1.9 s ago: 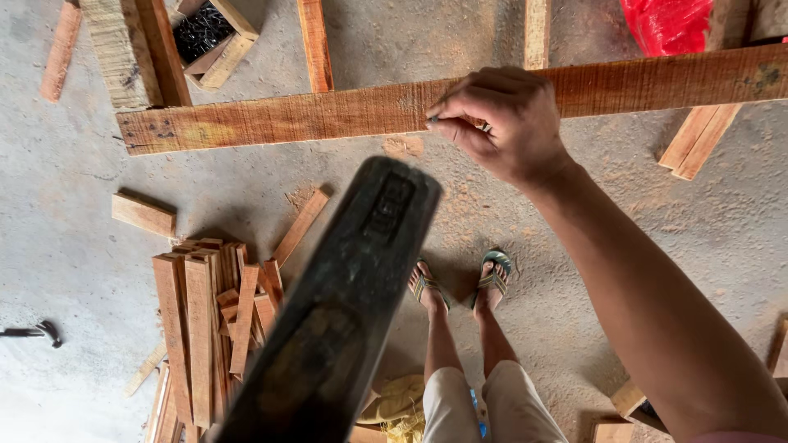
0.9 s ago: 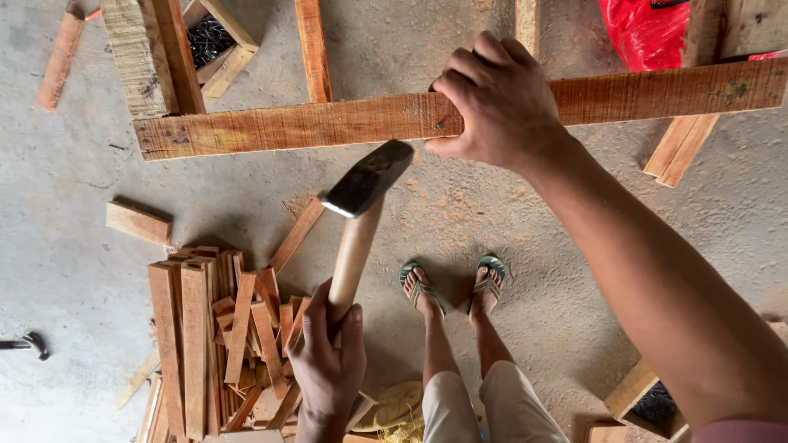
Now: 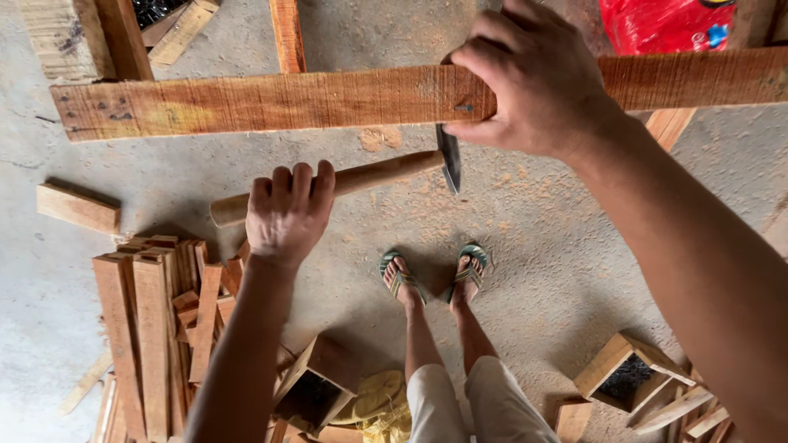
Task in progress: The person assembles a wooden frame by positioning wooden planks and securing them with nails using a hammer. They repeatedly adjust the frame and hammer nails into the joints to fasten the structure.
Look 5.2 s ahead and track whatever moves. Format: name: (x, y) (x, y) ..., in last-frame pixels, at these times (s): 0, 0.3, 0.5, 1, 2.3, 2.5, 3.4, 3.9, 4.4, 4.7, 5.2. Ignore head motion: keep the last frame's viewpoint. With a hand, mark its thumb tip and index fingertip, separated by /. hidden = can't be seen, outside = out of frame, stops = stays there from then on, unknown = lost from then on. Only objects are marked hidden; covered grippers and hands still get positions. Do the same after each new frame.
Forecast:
wooden-handled hammer: (357, 180) (354, 186) (370, 223) (387, 229) (243, 175) (315, 217) (361, 188) (389, 183) (338, 256) (418, 261) (414, 253)
left hand: (330, 179)/(320, 173) (324, 183)/(309, 181) (332, 228)/(320, 227) (352, 292)/(333, 270) (325, 306)/(287, 273) (314, 279)/(294, 276) (349, 251)/(331, 251) (368, 241)/(348, 244) (375, 313)/(368, 318) (437, 312)/(426, 314) (424, 304)/(416, 306)
right hand: (451, 133)/(467, 62) (449, 137)/(469, 65) (448, 135)/(467, 64) (443, 117)/(454, 69) (428, 137)/(434, 63) (427, 139)/(436, 67) (427, 128)/(437, 62) (434, 115)/(465, 66) (544, 70)/(528, 96) (475, 239)/(461, 257) (451, 251)/(433, 263)

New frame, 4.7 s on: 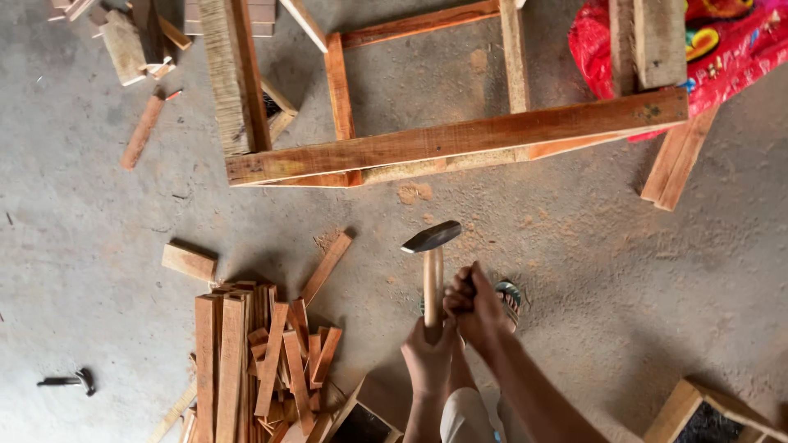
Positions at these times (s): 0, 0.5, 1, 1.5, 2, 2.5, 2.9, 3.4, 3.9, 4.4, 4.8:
wooden-handled hammer: (432, 277) (429, 272) (421, 270) (380, 259) (382, 297) (379, 295) (396, 290) (399, 267) (402, 222) (398, 214) (370, 217)
small steel nail: hidden hidden hidden (426, 275) (438, 131) (443, 130) (443, 132) (441, 137) hidden hidden hidden
handful of dark nails: hidden (448, 291) (448, 285) (462, 222) (482, 136) (487, 139) (483, 141) (478, 145) hidden hidden hidden
left hand: (449, 320)/(441, 323) (440, 315)/(433, 317) (437, 312)/(432, 319) (420, 285)/(420, 290) (414, 328)/(412, 330) (411, 328)/(409, 331) (420, 324)/(417, 328) (410, 312)/(401, 303) (395, 263)/(369, 236) (387, 253)/(365, 225) (374, 265)/(355, 244)
right hand: (479, 258)/(467, 272) (460, 268)/(446, 279) (457, 264)/(444, 276) (436, 270)/(431, 266) (442, 130)/(446, 131) (449, 132)/(452, 134) (445, 136)/(449, 136) (440, 139)/(445, 141) (445, 138)/(449, 146) (442, 142)/(446, 147) (446, 119)/(452, 124)

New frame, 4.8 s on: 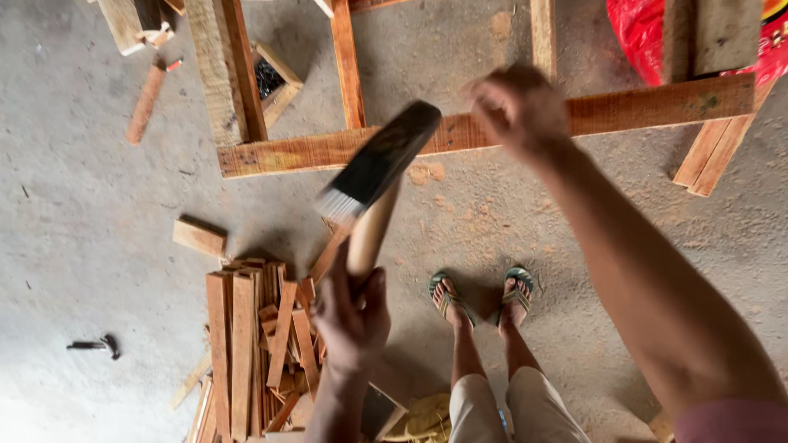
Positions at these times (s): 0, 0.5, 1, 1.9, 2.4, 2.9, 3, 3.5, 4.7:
wooden-handled hammer: (372, 215) (384, 173) (274, 141) (399, 250) (382, 192) (418, 240) (420, 249) (397, 170) (384, 148)
left hand: (375, 268)/(355, 246) (373, 248)/(369, 251) (325, 234)/(317, 221) (374, 261)/(358, 253) (369, 206)/(348, 203) (388, 219)/(366, 221) (383, 218)/(361, 218) (380, 208)/(363, 199) (377, 202)/(363, 197)
right hand: (459, 101)/(467, 106) (481, 72)/(485, 76) (479, 56)/(485, 49) (483, 41)/(479, 44) (501, 46)/(510, 58) (502, 50)/(503, 42) (505, 51)/(503, 46) (504, 45)/(504, 45) (480, 41)/(487, 41)

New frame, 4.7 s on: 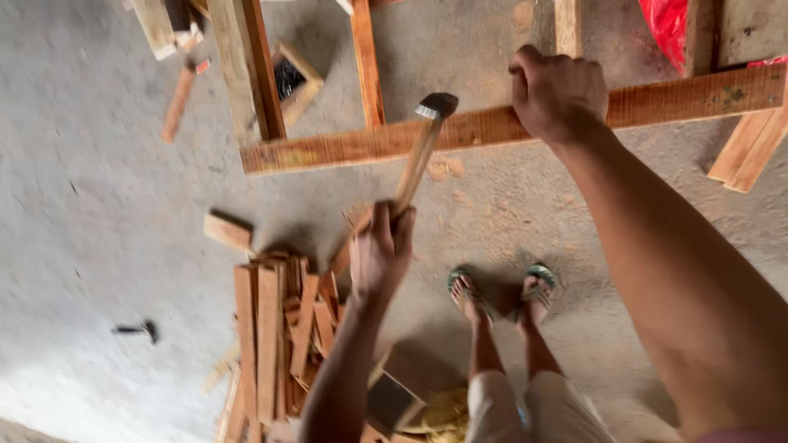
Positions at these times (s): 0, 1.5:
left hand: (408, 218)/(396, 212) (417, 222)/(409, 227)

